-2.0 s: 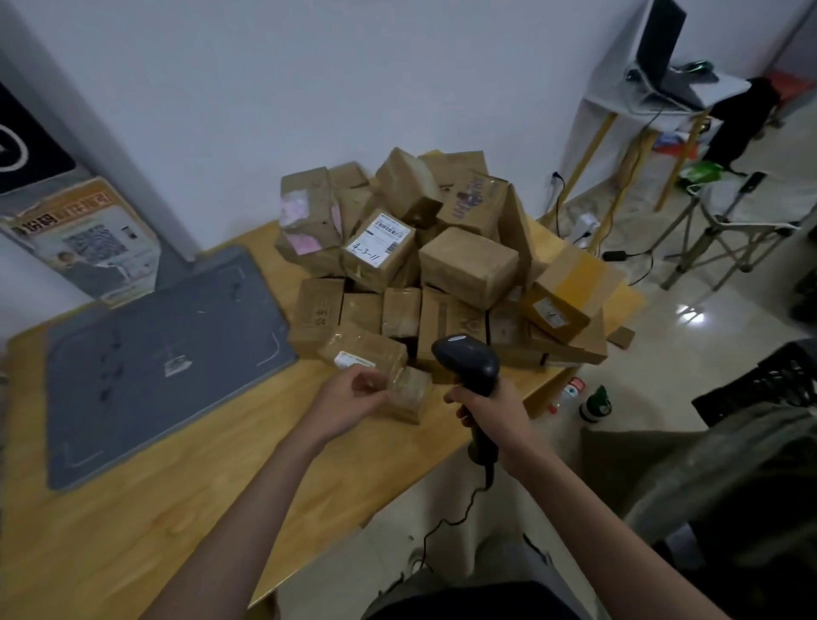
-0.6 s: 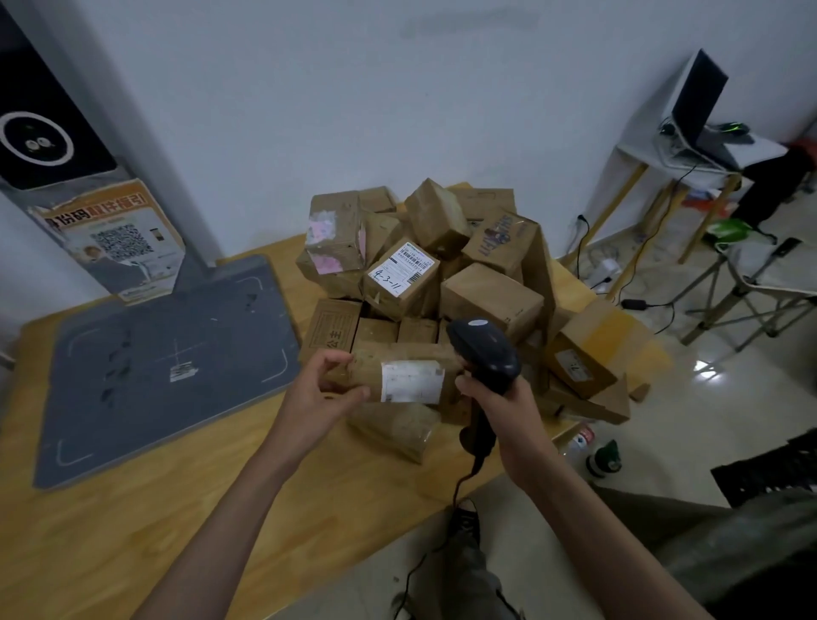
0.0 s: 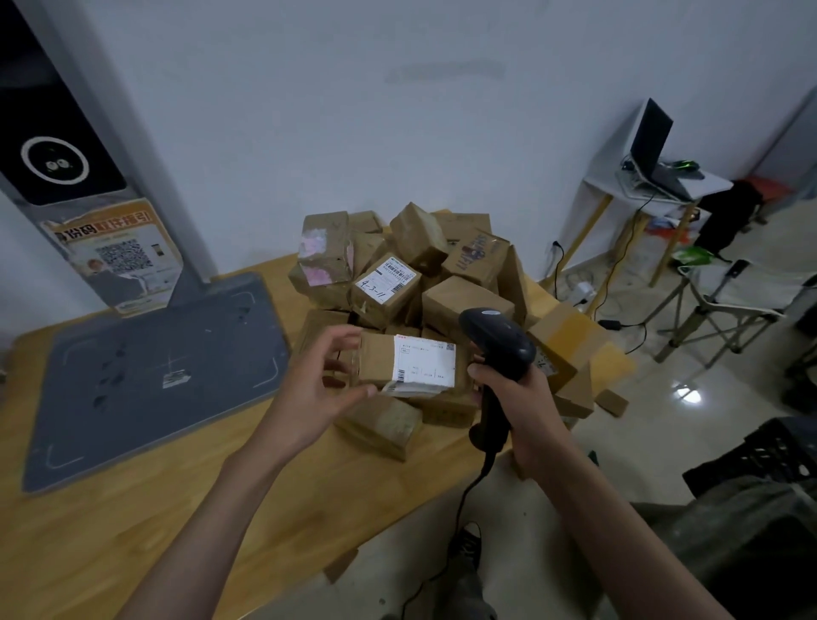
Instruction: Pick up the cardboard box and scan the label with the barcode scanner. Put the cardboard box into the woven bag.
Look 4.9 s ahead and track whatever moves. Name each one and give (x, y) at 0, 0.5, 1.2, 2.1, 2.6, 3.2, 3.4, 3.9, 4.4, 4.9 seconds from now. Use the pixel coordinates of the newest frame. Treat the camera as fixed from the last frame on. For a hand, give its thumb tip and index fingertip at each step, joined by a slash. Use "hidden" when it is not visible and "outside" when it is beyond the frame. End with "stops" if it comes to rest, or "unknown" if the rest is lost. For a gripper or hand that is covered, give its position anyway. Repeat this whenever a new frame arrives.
black barcode scanner: (499, 354) (490, 357) (453, 385) (682, 514) outside (710, 493) (653, 424) (635, 351) (628, 338) (631, 319)
small cardboard box with white label: (406, 363) (395, 354) (378, 339) (600, 474) outside hidden hidden hidden hidden hidden
cardboard box with yellow tape: (564, 343) (564, 343) (564, 343) (564, 343) (564, 343) (564, 343) (564, 343) (564, 343) (565, 339) (557, 312)
left hand: (376, 388)/(364, 330) (374, 354)/(354, 331) (352, 341)/(328, 329) (575, 458)/(555, 425) outside/(742, 542) (587, 457)/(582, 433) (527, 421)/(523, 401) (543, 355)/(529, 332) (573, 331)/(540, 306) (582, 327)/(532, 282)
right hand: (470, 368)/(480, 347) (464, 370)/(465, 377) (428, 399)/(426, 388) (648, 509)/(655, 495) outside (670, 501)/(674, 494) (615, 442)/(618, 435) (604, 362)/(606, 351) (599, 342)/(602, 339) (600, 324)/(603, 320)

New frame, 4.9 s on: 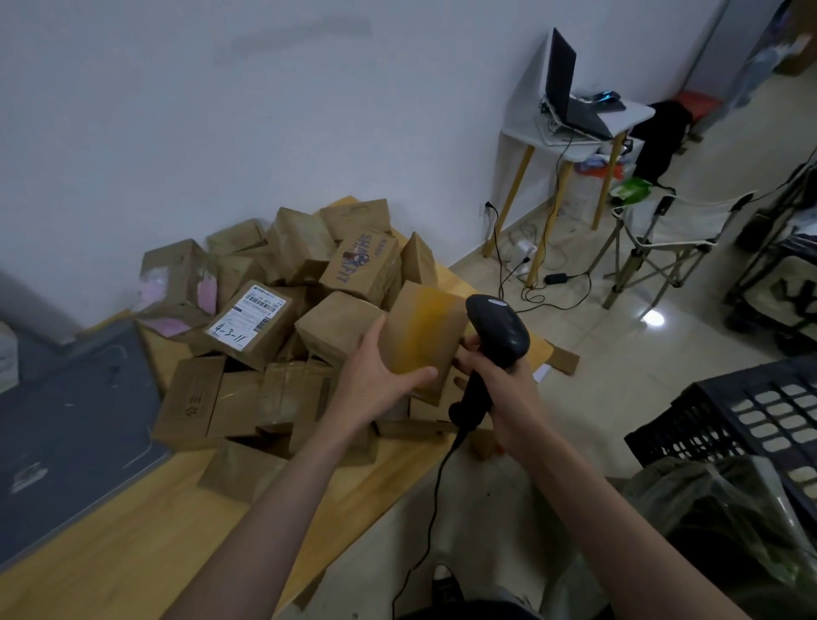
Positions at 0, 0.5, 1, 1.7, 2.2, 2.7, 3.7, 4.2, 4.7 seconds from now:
black barcode scanner: (495, 341) (394, 335) (316, 341) (331, 314) (311, 317) (261, 329) outside outside outside
cardboard box with yellow tape: (423, 337) (299, 326) (231, 346) (233, 335) (221, 335) (165, 349) (497, 579) outside outside
left hand: (435, 367)/(383, 311) (281, 367)/(241, 335) (252, 385)/(193, 354) (245, 381)/(179, 348) (233, 382)/(158, 349) (165, 399)/(102, 361) outside/(441, 536) outside outside
right hand: (461, 355)/(466, 347) (355, 356)/(356, 348) (287, 371)/(287, 348) (292, 337)/(293, 325) (267, 345)/(279, 341) (216, 356)/(227, 356) outside outside outside

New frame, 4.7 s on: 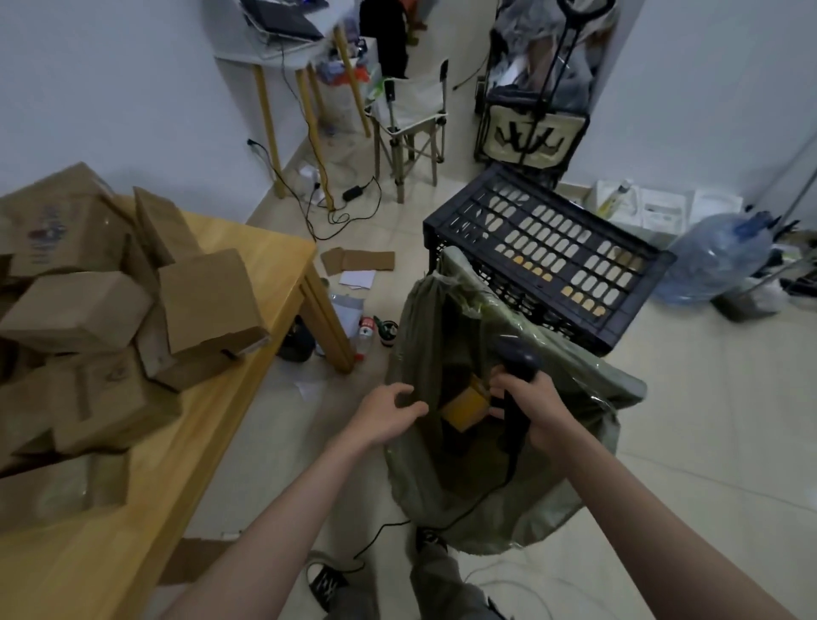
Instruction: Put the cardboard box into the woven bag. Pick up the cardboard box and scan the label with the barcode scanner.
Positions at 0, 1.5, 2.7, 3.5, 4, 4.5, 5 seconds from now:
black barcode scanner: (516, 367) (57, 474) outside outside outside outside outside
long cardboard box with clear tape: (61, 491) (28, 502) outside outside outside outside outside
left hand: (428, 400)/(415, 384) outside outside outside outside outside outside
right hand: (490, 378)/(489, 373) (33, 508)/(44, 486) outside outside outside outside outside

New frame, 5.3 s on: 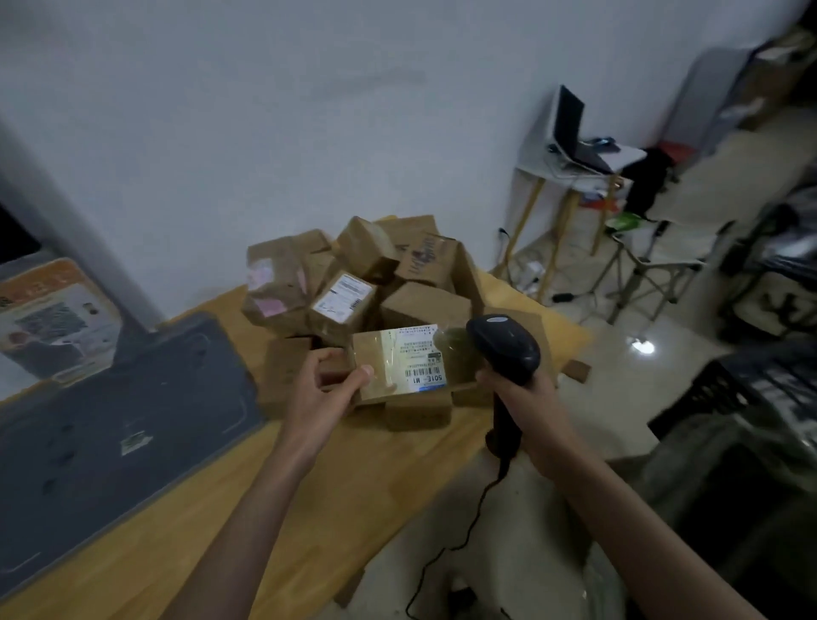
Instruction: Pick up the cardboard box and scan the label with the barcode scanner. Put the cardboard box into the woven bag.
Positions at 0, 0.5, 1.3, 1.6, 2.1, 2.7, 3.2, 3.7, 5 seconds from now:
black barcode scanner: (506, 358) (713, 522) outside outside (579, 400) (477, 326) (477, 293) (472, 295) (430, 355)
long cardboard box with clear tape: (415, 360) (608, 475) outside hidden hidden hidden hidden hidden hidden
cardboard box with 122 label: (426, 309) (426, 309) (426, 309) (426, 309) (426, 309) (426, 309) (429, 308) (427, 313) (358, 392)
left hand: (371, 366)/(350, 350) (576, 476)/(546, 440) outside/(773, 575) (732, 558)/(706, 532) (489, 438)/(482, 428) (404, 371)/(401, 364) (408, 293)/(397, 289) (413, 301)/(392, 290) (348, 442)/(310, 357)
right hand: (479, 374)/(482, 356) (670, 524)/(678, 512) outside outside/(815, 559) (557, 420)/(555, 410) (454, 341)/(455, 335) (457, 301)/(458, 302) (455, 300)/(458, 300) (400, 374)/(401, 363)

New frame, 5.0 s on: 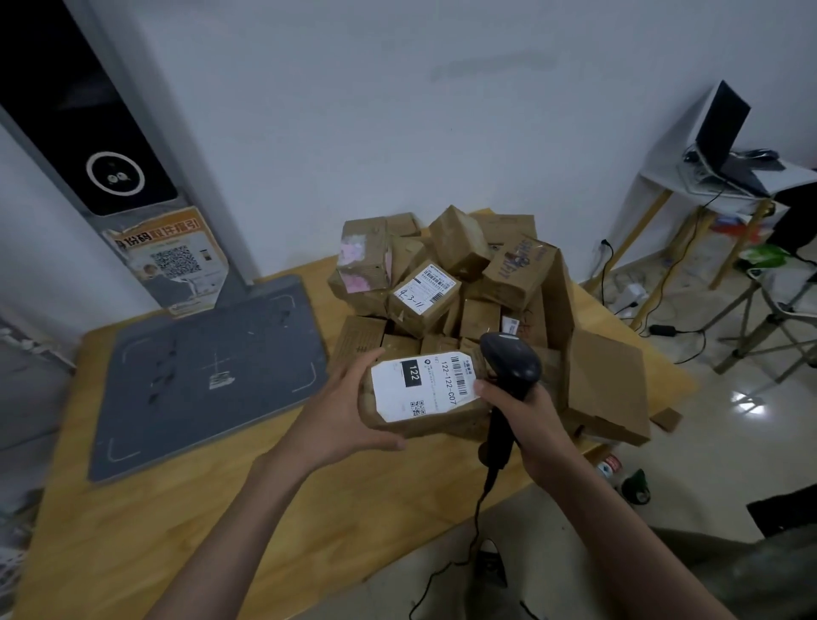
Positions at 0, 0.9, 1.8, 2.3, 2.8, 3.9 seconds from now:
black barcode scanner: (511, 373) (465, 386) (500, 376) (665, 513) outside outside
cardboard box with 122 label: (425, 392) (398, 368) (412, 382) (561, 469) outside outside
left hand: (409, 445)/(387, 348) (357, 391)/(359, 330) (387, 415)/(375, 342) (530, 491)/(517, 395) outside/(711, 558) outside/(716, 596)
right hand: (474, 387)/(476, 374) (467, 399)/(457, 367) (475, 390)/(483, 369) (627, 511)/(649, 493) outside outside

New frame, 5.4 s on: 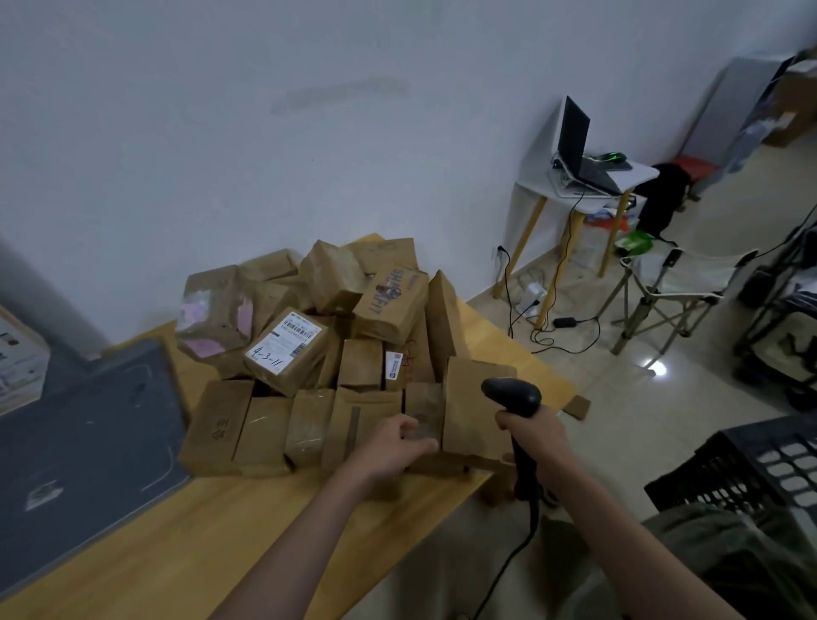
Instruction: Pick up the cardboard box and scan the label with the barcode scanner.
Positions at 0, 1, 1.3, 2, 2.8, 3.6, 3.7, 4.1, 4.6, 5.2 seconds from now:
black barcode scanner: (516, 404) (502, 362) (415, 354) (298, 353) (320, 323) (283, 354) (283, 359) (299, 410) (541, 515) outside
flat cardboard box with 032 label: (479, 409) (422, 371) (361, 363) (289, 390) (256, 339) (219, 313) (220, 319) (231, 348) (441, 453) outside
left hand: (439, 439)/(420, 416) (455, 396)/(394, 363) (373, 386)/(371, 375) (236, 389)/(222, 375) (231, 367)/(212, 341) (209, 345)/(160, 324) (206, 353)/(156, 328) (206, 389)/(170, 362) (407, 485)/(396, 450) outside
right hand: (499, 425)/(505, 426) (476, 375)/(479, 366) (390, 372)/(391, 352) (268, 387)/(270, 378) (289, 346)/(292, 328) (252, 387)/(254, 367) (253, 391)/(256, 373) (266, 452)/(266, 427) (493, 529)/(510, 491) outside

